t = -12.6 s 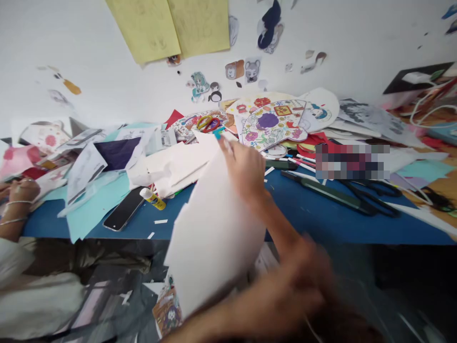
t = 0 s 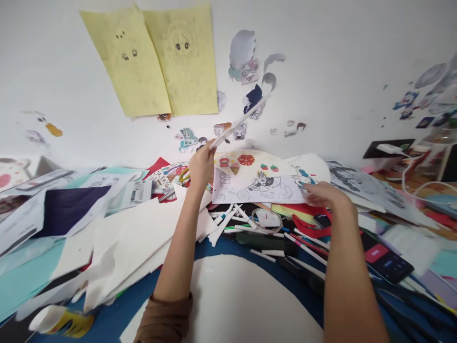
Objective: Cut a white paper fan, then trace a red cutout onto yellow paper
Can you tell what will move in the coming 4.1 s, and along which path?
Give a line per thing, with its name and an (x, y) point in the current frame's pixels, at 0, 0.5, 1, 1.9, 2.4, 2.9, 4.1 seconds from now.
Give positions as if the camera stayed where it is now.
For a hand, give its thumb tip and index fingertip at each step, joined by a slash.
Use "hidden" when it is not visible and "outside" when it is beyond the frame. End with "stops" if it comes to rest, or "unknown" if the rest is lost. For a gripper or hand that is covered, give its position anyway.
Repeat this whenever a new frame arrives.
floral fan with purple flower and gold square: (239, 121) (251, 168) (221, 109) (201, 95) (209, 89) (282, 175) (274, 188)
cream fan with strawberries and red symbol: (250, 163) (250, 163) (220, 117) (197, 102) (206, 97) (300, 187) (310, 221)
white sheet with line drawing of a girl: (257, 186) (278, 191) (255, 178) (280, 172) (278, 188) (276, 205) (271, 223)
fan with brown-haired girl: hidden hidden hidden (219, 168) (219, 168) (219, 168) (186, 153)
left hand: (213, 148)/(216, 140) (246, 189)/(244, 173) (212, 157)/(209, 144) (189, 149)/(183, 135) (189, 148)/(186, 131) (246, 178)/(259, 170) (178, 164)/(176, 164)
right hand: (299, 185)/(301, 191) (292, 193)/(294, 198) (293, 191)/(293, 194) (318, 163)/(317, 161) unknown

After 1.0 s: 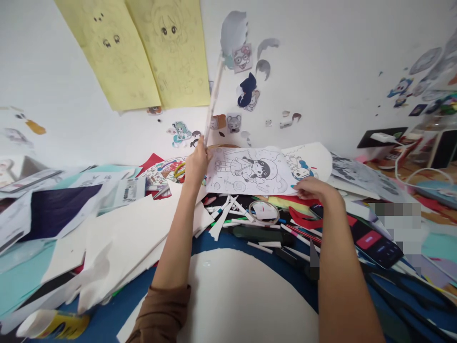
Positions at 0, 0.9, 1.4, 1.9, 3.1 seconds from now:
floral fan with purple flower and gold square: (214, 100) (190, 83) (199, 77) (278, 167) (270, 180)
cream fan with strawberries and red symbol: (212, 107) (186, 91) (194, 85) (296, 179) (306, 211)
white sheet with line drawing of a girl: (251, 171) (275, 164) (274, 180) (272, 197) (268, 215)
fan with brown-haired girl: hidden (213, 162) (213, 162) (213, 162) (179, 148)
left hand: (206, 151)/(202, 138) (181, 143)/(175, 128) (181, 141)/(177, 124) (241, 171)/(254, 163) (171, 160)/(170, 160)
right hand: (289, 183)/(289, 186) (313, 153)/(313, 151) unknown

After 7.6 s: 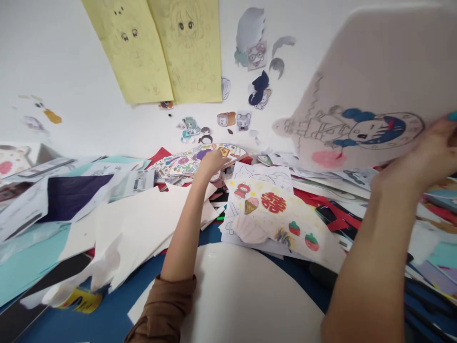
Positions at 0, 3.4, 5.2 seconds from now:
floral fan with purple flower and gold square: (202, 158) (179, 173) (179, 173)
white fan with blue-haired girl: (371, 105) (195, 156) (195, 156)
stack of gray drawings and papers: (336, 173) (346, 165) (353, 155)
left hand: (231, 157)/(226, 147) (295, 174)/(307, 172) (335, 154)/(339, 158)
right hand: (444, 119)/(438, 101) (359, 168)/(360, 168) unknown

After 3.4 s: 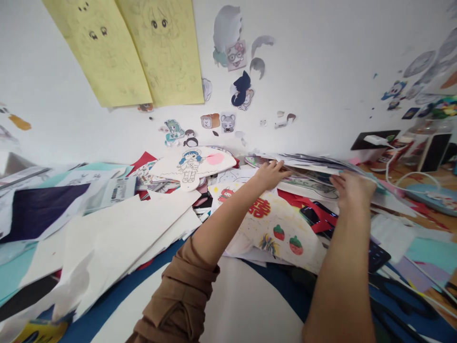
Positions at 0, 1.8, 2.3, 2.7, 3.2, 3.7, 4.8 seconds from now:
purple-bordered fan with two purple flowers: hidden hidden (216, 138) (195, 183) (200, 186) (203, 175) (178, 173)
white fan with green border pattern: (307, 181) hidden (254, 171) (229, 212) (220, 224) stops
stack of gray drawings and papers: (325, 166) (329, 156) (348, 174) (342, 183) stops
left hand: (279, 175)/(291, 172) (315, 154)/(320, 157) (213, 172)/(229, 163) (215, 238)/(211, 207) (191, 214)/(175, 194) (162, 198)/(123, 175) (184, 215)/(186, 210)

